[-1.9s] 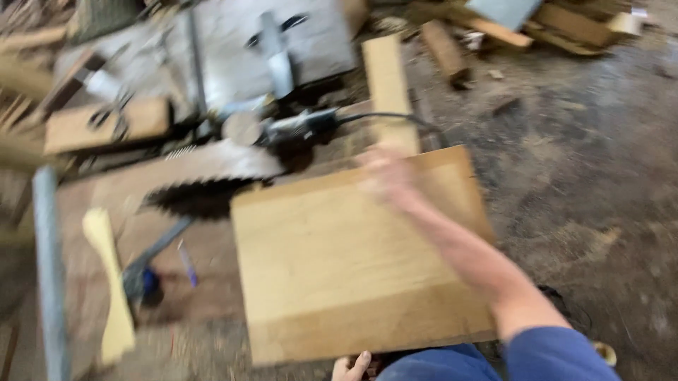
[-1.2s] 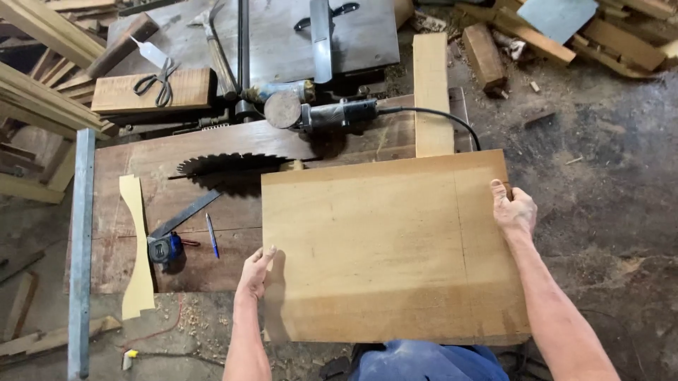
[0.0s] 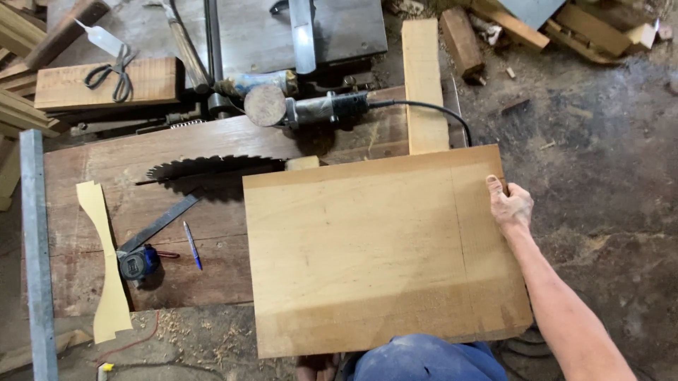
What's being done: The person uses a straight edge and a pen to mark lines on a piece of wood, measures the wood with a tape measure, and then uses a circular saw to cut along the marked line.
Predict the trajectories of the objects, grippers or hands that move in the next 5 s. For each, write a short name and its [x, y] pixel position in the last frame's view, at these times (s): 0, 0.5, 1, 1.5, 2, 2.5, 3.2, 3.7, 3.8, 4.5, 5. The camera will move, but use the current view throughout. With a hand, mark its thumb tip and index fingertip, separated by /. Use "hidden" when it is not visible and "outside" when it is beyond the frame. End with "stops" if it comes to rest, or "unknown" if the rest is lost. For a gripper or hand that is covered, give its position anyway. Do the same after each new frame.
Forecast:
plywood board: [383, 254] [385, 255] [384, 252] [437, 225] [429, 218] [424, 211] [427, 203] [424, 173] [422, 169] [411, 164] [407, 165]
angle grinder with sanding disc: [307, 108] [307, 108] [307, 108] [307, 108] [307, 108] [307, 108] [319, 99] [338, 102] [336, 104] [327, 96] [284, 122]
right hand: [493, 180]/[499, 198] [494, 180]/[499, 198] [492, 176]/[510, 202] [543, 148]/[561, 174] [531, 149]/[534, 160] [498, 153]/[505, 136] [430, 72]/[437, 80] [423, 13]/[420, 13] [415, 17]/[408, 17] [397, 49]/[383, 61] [313, 127]/[321, 111]

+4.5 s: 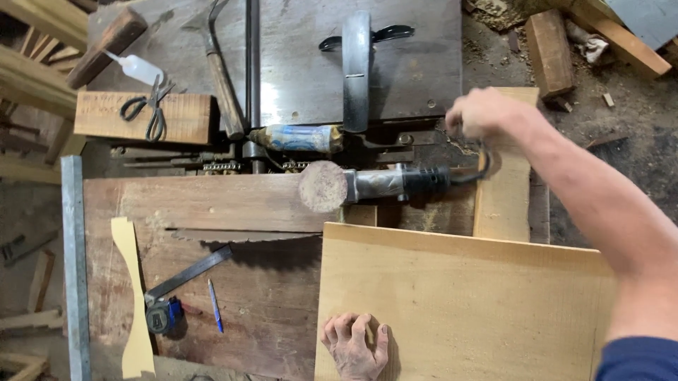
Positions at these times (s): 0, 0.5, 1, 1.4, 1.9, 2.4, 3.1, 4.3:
plywood board: [471, 315] [466, 316] [495, 363] [485, 335] [472, 305] outside [488, 376] [464, 318]
angle grinder with sanding disc: [373, 184] [318, 192] [280, 200] stops
left hand: [383, 326]/[368, 319] [381, 322]/[366, 316] [380, 318]/[367, 315] [371, 314]/[359, 316] [376, 339]/[366, 321] outside outside/[308, 360] outside
right hand: [473, 128]/[451, 135] [352, 201]/[363, 174] [362, 259]/[364, 230] outside outside outside outside outside

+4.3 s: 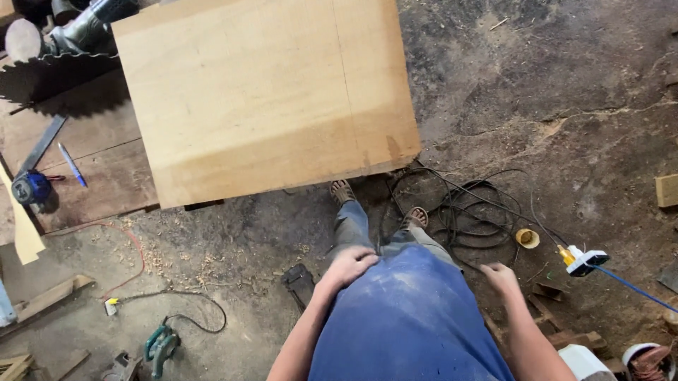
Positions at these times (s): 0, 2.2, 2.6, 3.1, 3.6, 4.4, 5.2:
plywood board: [270, 90] [270, 90] [270, 90] [270, 90] [261, 101] [261, 112] [262, 115]
handheld circular saw: hidden [426, 325] [336, 284] [332, 258] [349, 238] [360, 231] [356, 227]
left hand: [380, 256]/[380, 253] [412, 317]/[409, 326] [318, 312]/[329, 286] [301, 275]/[316, 254] [312, 264]/[330, 245] [323, 267]/[336, 246] [318, 266]/[330, 254]
right hand: [474, 269]/[481, 270] [495, 312]/[499, 307] [491, 277]/[492, 267] [436, 171]/[449, 147] [374, 168]/[404, 109] [369, 169]/[401, 108] [366, 165]/[403, 110]

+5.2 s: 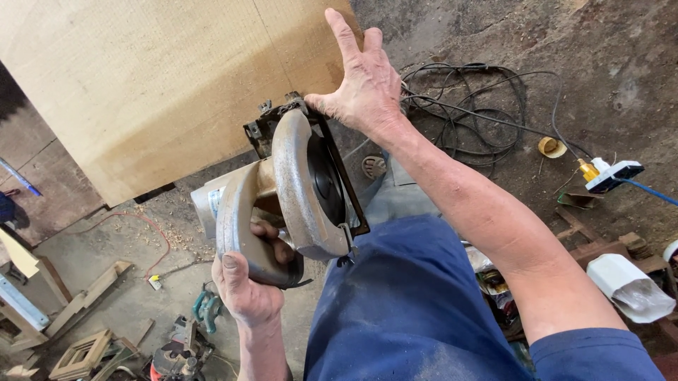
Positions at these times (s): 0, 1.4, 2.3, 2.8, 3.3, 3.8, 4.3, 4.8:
handheld circular saw: [281, 195] [284, 182] [288, 187] [291, 184] [287, 179] [284, 176] [283, 174] [280, 167]
left hand: [231, 257]/[262, 231] [229, 249]/[261, 224] [230, 260]/[265, 238] [232, 260]/[266, 235] [227, 252]/[261, 230] [225, 249]/[260, 225] [223, 245]/[257, 222] [220, 239]/[255, 216]
right hand: [306, 103]/[332, 11] [326, 78]/[335, 11] [317, 110]/[335, 14] [317, 108]/[334, 14] [313, 103]/[334, 14] [313, 99]/[335, 13] stops

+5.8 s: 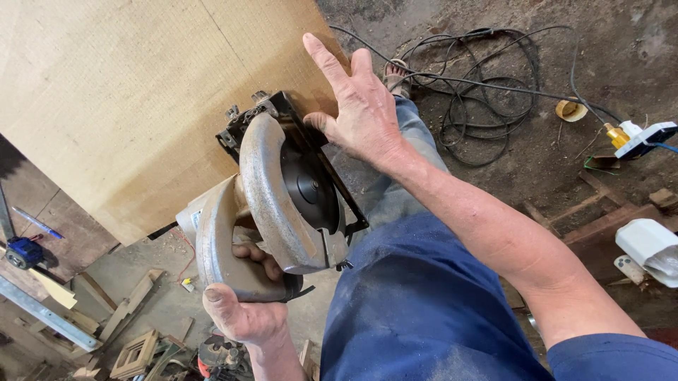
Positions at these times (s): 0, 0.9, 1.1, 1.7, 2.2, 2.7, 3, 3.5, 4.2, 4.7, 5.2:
plywood board: [161, 93] [145, 83] [146, 79] [141, 73] [136, 72] [143, 68] [143, 77] [139, 77] [130, 64] [127, 54] [127, 51]
handheld circular saw: [269, 201] [260, 189] [258, 186] [251, 179] [247, 175] [266, 198] [260, 192] [249, 175] [238, 165] [234, 158] [234, 155]
left hand: [213, 291]/[248, 254] [200, 277]/[237, 242] [198, 275]/[236, 240] [189, 268]/[231, 232] [185, 263]/[227, 229] [206, 289]/[246, 255] [195, 281]/[236, 246] [184, 263]/[227, 230] [171, 250]/[215, 217] [165, 243]/[210, 212] [163, 238]/[209, 209]

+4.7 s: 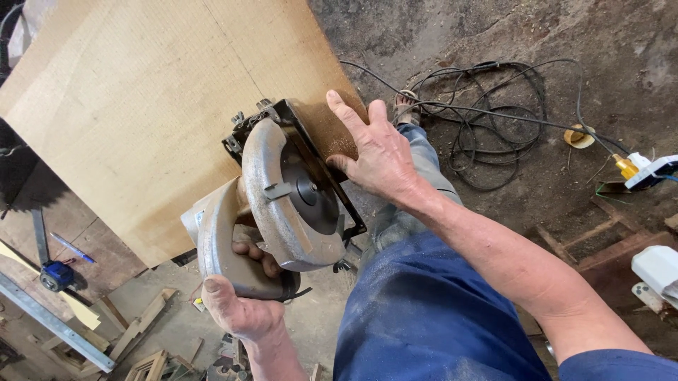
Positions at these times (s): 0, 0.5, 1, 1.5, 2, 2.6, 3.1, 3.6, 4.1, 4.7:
plywood board: [180, 111] [180, 110] [181, 106] [179, 110] [177, 103] [177, 102] [178, 102] [175, 102] [179, 98] [176, 85]
handheld circular saw: [270, 202] [270, 199] [281, 212] [277, 207] [278, 214] [266, 191] [264, 191] [260, 189] [260, 184] [261, 178]
left hand: [213, 282]/[247, 250] [212, 277]/[246, 247] [229, 288]/[257, 261] [230, 284]/[253, 258] [253, 272]/[256, 264] [240, 254]/[239, 238] [235, 250]/[242, 241] [231, 247]/[239, 238] [226, 240]/[232, 233] [224, 240]/[229, 232]
right hand: [331, 164]/[332, 96] [330, 163]/[330, 94] [328, 163]/[331, 94] [329, 162]/[331, 91] [304, 85]/[334, 42] [307, 83]/[335, 45] [308, 86]/[335, 42] [307, 88]/[335, 44] stops

